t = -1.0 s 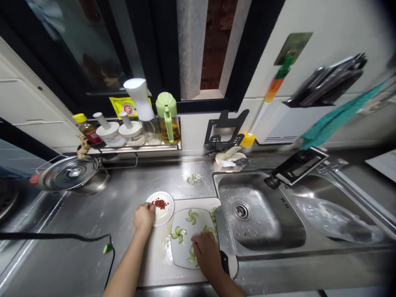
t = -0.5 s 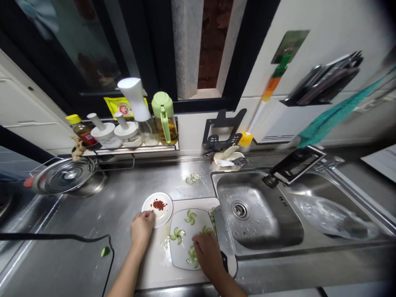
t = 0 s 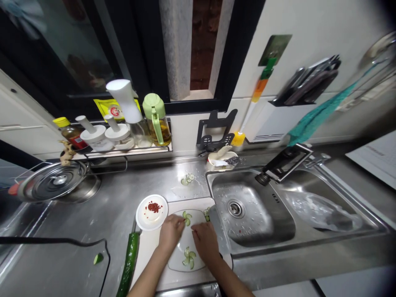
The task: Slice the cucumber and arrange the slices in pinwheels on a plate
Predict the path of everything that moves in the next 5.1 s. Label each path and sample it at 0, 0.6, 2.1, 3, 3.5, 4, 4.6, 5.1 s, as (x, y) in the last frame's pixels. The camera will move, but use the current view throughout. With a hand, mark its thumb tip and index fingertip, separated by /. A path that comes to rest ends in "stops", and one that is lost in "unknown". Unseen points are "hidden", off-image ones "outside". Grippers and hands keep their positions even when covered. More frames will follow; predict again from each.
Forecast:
left hand: (181, 220)/(185, 222) (183, 219)/(186, 220) (147, 212)/(147, 214) (162, 214)/(163, 216) (199, 233)/(201, 237) (204, 234)/(203, 238) (203, 233)/(202, 237) (200, 232)/(202, 234)
right hand: (196, 231)/(191, 230) (193, 226)/(187, 220) (195, 230)/(190, 227) (216, 240)/(209, 237) (214, 247)/(208, 243) (211, 245)/(205, 241) stops

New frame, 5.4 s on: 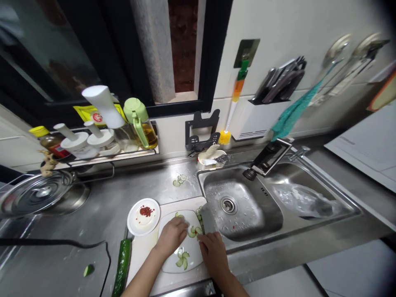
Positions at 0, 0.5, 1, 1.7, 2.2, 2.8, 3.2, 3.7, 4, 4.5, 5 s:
left hand: (184, 229)/(188, 229) (138, 217)/(139, 217) (140, 214)/(142, 217) (159, 236)/(160, 241) (178, 259)/(178, 267) (178, 258)/(179, 266) (178, 259)/(179, 266) (178, 260)/(181, 264) (177, 261)/(178, 261) (162, 255)/(156, 247) (166, 252)/(163, 246)
right hand: (203, 242)/(198, 239) (197, 243)/(192, 243) (197, 243)/(191, 244) (195, 246)/(190, 246) (191, 259)/(186, 259) (190, 262)/(183, 260) (190, 261)/(183, 260) (193, 259)/(187, 259) (197, 256)/(191, 257) (206, 243)/(203, 236) (205, 240)/(200, 236)

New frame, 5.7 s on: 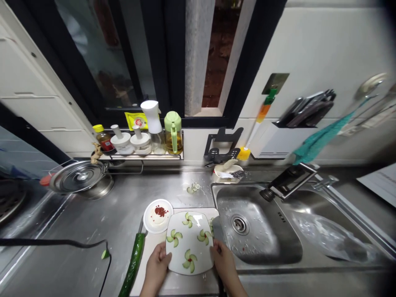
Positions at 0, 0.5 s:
right hand: (212, 246)/(209, 246) (205, 247)/(211, 236)

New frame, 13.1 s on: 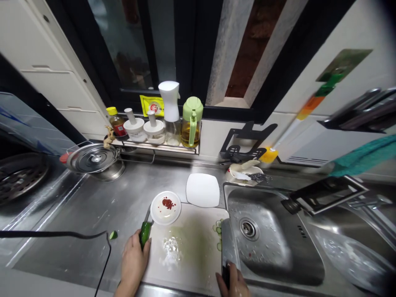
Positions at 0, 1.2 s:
long green cucumber: (140, 247) (191, 258)
cleaver with black handle: (228, 256) (209, 256)
left hand: (145, 239)/(140, 230) (193, 259)/(198, 249)
right hand: (221, 272)/(223, 265) (217, 293)/(209, 270)

